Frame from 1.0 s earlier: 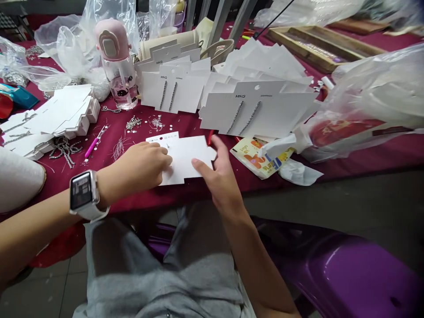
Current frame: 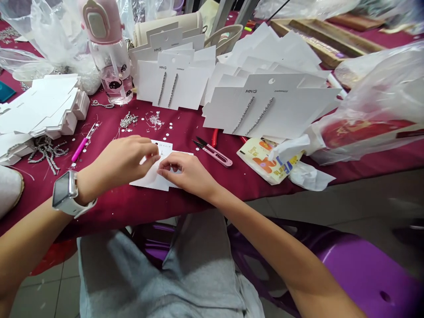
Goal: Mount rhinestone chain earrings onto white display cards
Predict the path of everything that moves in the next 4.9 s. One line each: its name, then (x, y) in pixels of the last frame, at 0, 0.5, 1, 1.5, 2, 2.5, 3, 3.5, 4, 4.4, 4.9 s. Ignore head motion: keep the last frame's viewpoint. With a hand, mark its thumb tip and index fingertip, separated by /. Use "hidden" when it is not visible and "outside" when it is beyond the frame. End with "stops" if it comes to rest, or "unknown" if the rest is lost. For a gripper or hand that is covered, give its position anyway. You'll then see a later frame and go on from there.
left hand: (156, 157)/(153, 160) (163, 174)/(158, 171) (163, 171)/(155, 175) (164, 171)/(154, 176) (162, 171)/(152, 175) (162, 169)/(154, 174) (163, 166)/(159, 168) (161, 167)/(159, 167) (161, 167)/(156, 154) stops
right hand: (158, 171)/(159, 174) (158, 171)/(159, 172) (160, 164)/(162, 167) (163, 161)/(166, 165) (170, 150)/(168, 154) (161, 165)/(161, 168) (159, 163)/(161, 166) (162, 164)/(164, 168) (163, 164)/(164, 168) (163, 165)/(164, 154) (159, 170)/(157, 172)

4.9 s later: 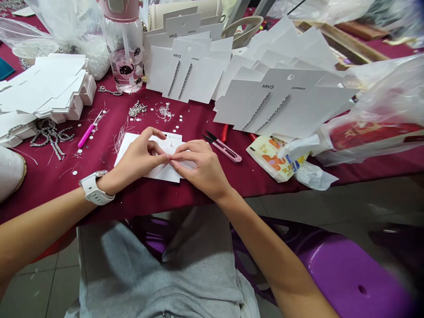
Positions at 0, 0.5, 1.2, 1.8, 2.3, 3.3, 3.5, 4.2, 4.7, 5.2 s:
left hand: (173, 157)/(165, 141) (174, 156)/(166, 140) (173, 158)/(167, 143) (165, 159)/(166, 142) (157, 160)/(170, 156) (174, 161)/(181, 142) (172, 161)/(178, 137) (172, 160)/(172, 135) (167, 160)/(168, 136) (169, 158)/(165, 136)
right hand: (170, 161)/(168, 162) (171, 162)/(169, 164) (165, 166)/(168, 166) (173, 160)/(176, 163) (180, 169)/(184, 170) (173, 154)/(177, 160) (173, 154)/(175, 158) (174, 155)/(176, 154) (175, 153)/(176, 154) (169, 161)/(169, 157)

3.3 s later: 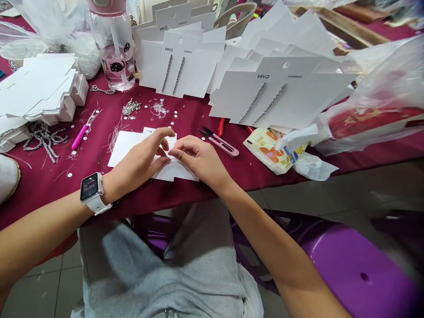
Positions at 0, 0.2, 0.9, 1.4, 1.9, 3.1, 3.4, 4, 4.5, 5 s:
left hand: (168, 159)/(174, 139) (167, 158)/(171, 135) (166, 158)/(165, 133) (161, 158)/(161, 133) (164, 156)/(159, 134) (165, 155)/(162, 137) stops
right hand: (166, 152)/(172, 157) (166, 152)/(169, 156) (168, 152)/(170, 152) (169, 150)/(170, 152) (164, 159)/(163, 155) (165, 159)/(162, 158) (164, 160)/(163, 161) (164, 159)/(164, 159) (159, 161)/(164, 160) (162, 161)/(167, 158)

